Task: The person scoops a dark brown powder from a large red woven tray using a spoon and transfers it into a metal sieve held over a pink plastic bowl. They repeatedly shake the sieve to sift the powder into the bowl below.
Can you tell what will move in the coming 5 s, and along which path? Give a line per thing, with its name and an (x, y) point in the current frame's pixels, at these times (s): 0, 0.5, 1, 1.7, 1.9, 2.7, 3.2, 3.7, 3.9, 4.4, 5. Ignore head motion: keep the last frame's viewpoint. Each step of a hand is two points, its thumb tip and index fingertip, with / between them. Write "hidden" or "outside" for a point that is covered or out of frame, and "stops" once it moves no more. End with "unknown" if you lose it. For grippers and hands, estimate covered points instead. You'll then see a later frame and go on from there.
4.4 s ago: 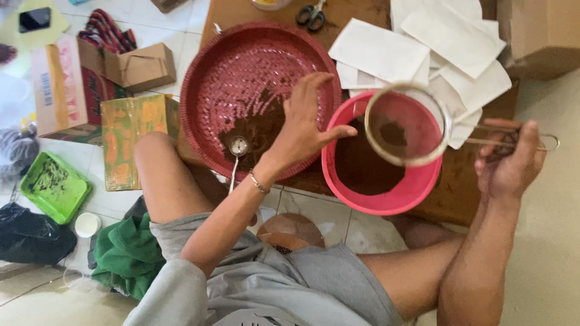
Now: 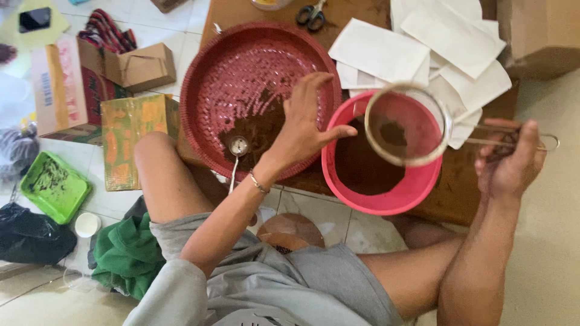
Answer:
metal sieve with wire handle: hidden hidden (305, 133) (274, 96) (272, 96) (271, 90) (269, 90) (264, 99) (267, 99) (265, 96) (290, 98)
metal spoon: (237, 161) (237, 161) (232, 148) (225, 129) (232, 137) (219, 143) (215, 136) hidden hidden hidden hidden

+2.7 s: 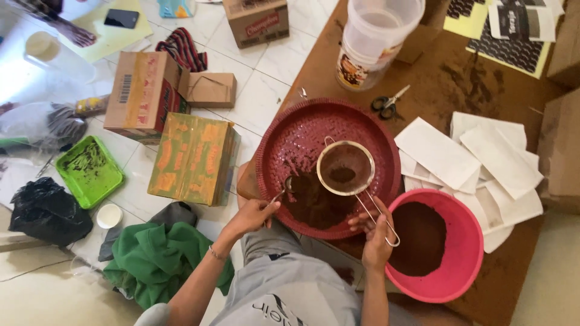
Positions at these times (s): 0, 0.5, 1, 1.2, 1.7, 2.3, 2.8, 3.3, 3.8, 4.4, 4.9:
metal sieve with wire handle: (345, 168) (344, 167) (335, 172) (338, 172) (341, 172) (369, 187) (447, 233) (466, 252) (465, 250) (479, 263) (491, 274)
metal spoon: (281, 194) (280, 188) hidden hidden hidden hidden (295, 192) stops
left hand: (276, 202)/(270, 218) (267, 187)/(264, 184) (290, 184)/(288, 179) (288, 181)/(287, 176) (288, 178)/(288, 175) (326, 178)/(324, 148) (428, 211)/(435, 163) (447, 221)/(454, 173) (447, 218)/(451, 172) (458, 225)/(463, 177) (477, 234)/(485, 185)
right hand: (384, 214)/(376, 196) (386, 215)/(376, 198) (384, 214)/(371, 197) (384, 217)/(373, 201) (391, 220)/(378, 203) (458, 229)/(431, 215) (554, 317)/(519, 289) outside/(542, 317) outside/(531, 316) outside outside

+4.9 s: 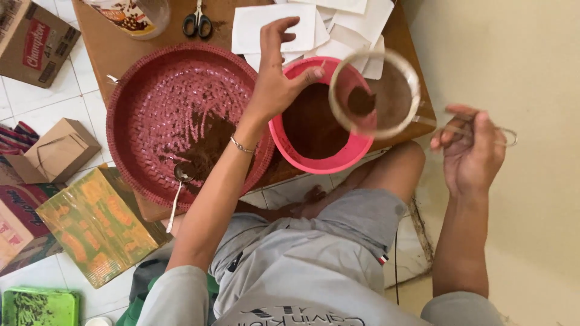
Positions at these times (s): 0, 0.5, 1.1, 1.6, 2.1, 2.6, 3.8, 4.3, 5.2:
metal sieve with wire handle: (374, 93) (374, 98) (380, 89) (370, 67) (341, 44) (345, 49) (331, 75) (245, 123) (238, 139)
left hand: (329, 75)/(297, 19) (333, 76)/(303, 20) (332, 77)/(302, 21) (319, 68)/(286, 14) (292, 49)/(255, 2) (288, 49)/outside (242, 92)/(231, 68) (168, 212)/(182, 222) (164, 210)/(168, 233)
right hand: (487, 114)/(454, 109) (488, 117)/(457, 111) (488, 115)/(458, 108) (479, 94)/(447, 89) (454, 61)/(421, 57) (458, 71)/(431, 68) (436, 93)/(410, 84) (329, 112)/(308, 111) (309, 137)/(293, 134)

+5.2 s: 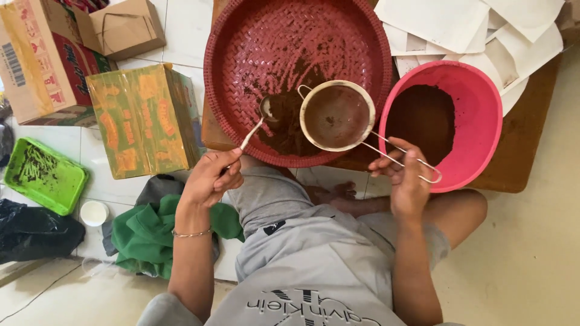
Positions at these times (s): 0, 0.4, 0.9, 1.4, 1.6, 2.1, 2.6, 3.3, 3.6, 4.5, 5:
metal sieve with wire handle: (337, 116) (313, 114) (332, 109) (325, 105) (322, 101) (308, 100) (313, 101) (340, 97) (366, 93) (369, 101) (369, 102)
metal spoon: (257, 127) (291, 125) (244, 101) (253, 117) (245, 114) (280, 109) (259, 104) (253, 94) (274, 125) (285, 101) (288, 61)
left hand: (238, 148)/(232, 172) (280, 161)/(266, 174) (244, 132)/(244, 153) (248, 144)/(248, 166) (238, 143)/(240, 167) (271, 154)/(261, 177) (247, 143)/(247, 171) (252, 127)/(243, 147) (262, 152)/(248, 165) (266, 122)/(256, 121) (272, 85)/(273, 80)
right hand: (415, 151)/(393, 138) (377, 148)/(360, 135) (403, 149)/(384, 134) (396, 144)/(377, 131) (390, 138)/(372, 124) (378, 136)/(359, 123) (386, 138)/(367, 124) (417, 144)/(396, 127) (437, 150)/(418, 131) (441, 152)/(422, 134) (441, 152)/(422, 134)

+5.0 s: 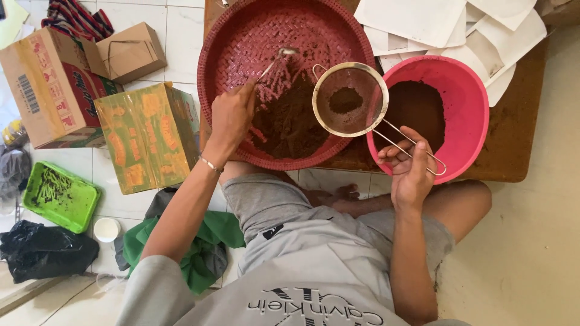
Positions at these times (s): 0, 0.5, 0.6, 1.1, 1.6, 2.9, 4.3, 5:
metal sieve with wire handle: (351, 100) (353, 99) (352, 99) (359, 94) (364, 89) (353, 95) (431, 102) (437, 113)
metal spoon: (271, 66) (283, 119) (281, 104) (296, 118) (314, 103) (293, 137) (331, 127) (331, 127)
left hand: (256, 91)/(258, 85) (258, 138)/(260, 135) (260, 125)/(262, 121) (266, 132)/(271, 130) (287, 112)/(295, 108) (255, 133)/(269, 131) (351, 129)/(353, 99) (396, 86)/(384, 42)
right hand: (425, 143)/(406, 127) (427, 145)/(408, 129) (428, 145)/(409, 128) (432, 147)/(413, 129) (436, 147)/(417, 128) (429, 146)/(409, 128) (577, 111)/(528, 109) (576, 135)/(527, 129)

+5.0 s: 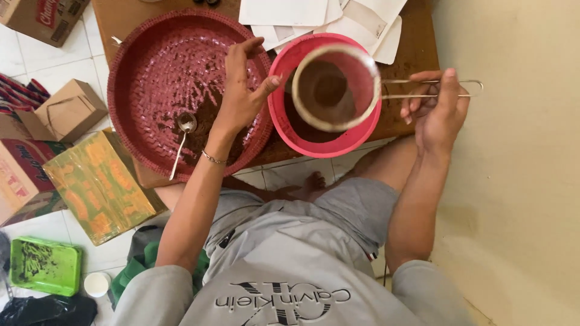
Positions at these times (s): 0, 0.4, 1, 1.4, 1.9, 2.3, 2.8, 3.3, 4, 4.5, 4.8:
metal sieve with wire handle: (336, 88) (337, 86) (352, 70) (340, 71) (339, 64) (345, 58) (352, 61) (372, 70) (387, 81) (389, 73) (375, 90)
left hand: (285, 76)/(263, 39) (290, 80)/(268, 36) (300, 78)/(276, 31) (295, 72)/(269, 24) (297, 61)/(271, 18) (298, 55)/(276, 10) (305, 49)/(284, 8) (319, 56)/(298, 12) (326, 79)/(306, 20) (323, 85)/(302, 21) (321, 90)/(297, 18)
right hand: (455, 71)/(418, 78) (459, 75)/(422, 80) (475, 71)/(436, 74) (468, 63)/(429, 67) (466, 57)/(427, 60) (477, 53)/(435, 57) (486, 58)/(443, 60) (502, 75)/(465, 75) (515, 83)/(480, 85) (511, 81)/(477, 81) (511, 84)/(475, 88)

